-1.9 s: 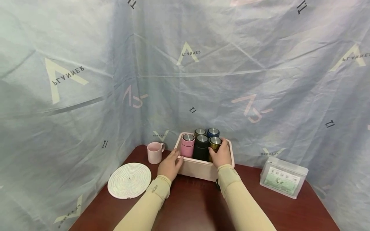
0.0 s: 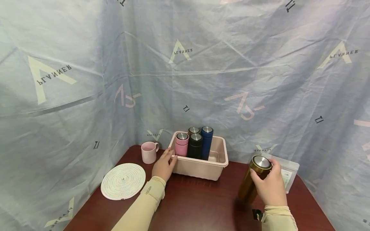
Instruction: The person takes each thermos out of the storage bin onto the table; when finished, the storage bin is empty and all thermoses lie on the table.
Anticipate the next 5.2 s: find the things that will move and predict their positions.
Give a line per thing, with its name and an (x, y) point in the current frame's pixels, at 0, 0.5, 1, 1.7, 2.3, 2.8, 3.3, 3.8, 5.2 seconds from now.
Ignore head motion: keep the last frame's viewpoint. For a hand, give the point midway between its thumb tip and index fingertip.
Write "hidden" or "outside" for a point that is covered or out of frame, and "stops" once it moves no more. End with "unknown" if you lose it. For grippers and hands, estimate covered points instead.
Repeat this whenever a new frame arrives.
black thermos: (195, 146) (195, 146) (195, 146) (195, 146) (195, 145) (207, 139) (226, 138) (251, 170) (271, 187)
right hand: (263, 163) (262, 166) (262, 154) (203, 139) (200, 140) (214, 129) (237, 126) (263, 159) (285, 174)

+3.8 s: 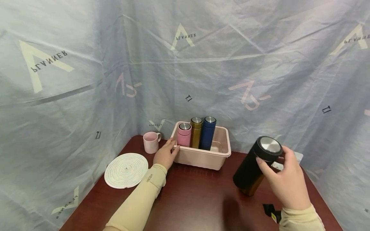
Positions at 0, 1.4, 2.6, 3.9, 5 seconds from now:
black thermos: (256, 162) (276, 179) (277, 174) stops
blue thermos: (208, 133) (208, 133) (208, 133) (215, 125) (237, 154)
right hand: (269, 151) (290, 166) (217, 123) (222, 113) (247, 144)

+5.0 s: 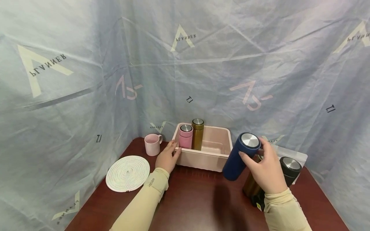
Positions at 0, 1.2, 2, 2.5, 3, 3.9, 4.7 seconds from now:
blue thermos: (240, 157) (234, 172) stops
gold thermos: (197, 134) (197, 134) (197, 134) (196, 134) (199, 134) (218, 135) (271, 196)
right hand: (250, 145) (243, 156) (207, 122) (201, 125) (203, 124) (228, 123) (283, 182)

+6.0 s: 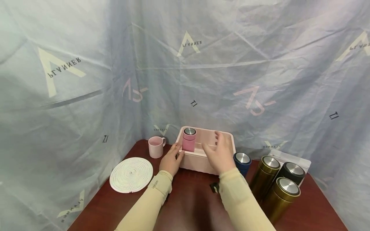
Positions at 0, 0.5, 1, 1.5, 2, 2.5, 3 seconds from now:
pink thermos: (189, 139) (189, 139) (188, 140) (191, 137) (203, 133) (227, 173) (248, 188)
right hand: (212, 137) (197, 131) (191, 131) (194, 127) (211, 123) (236, 161) (256, 174)

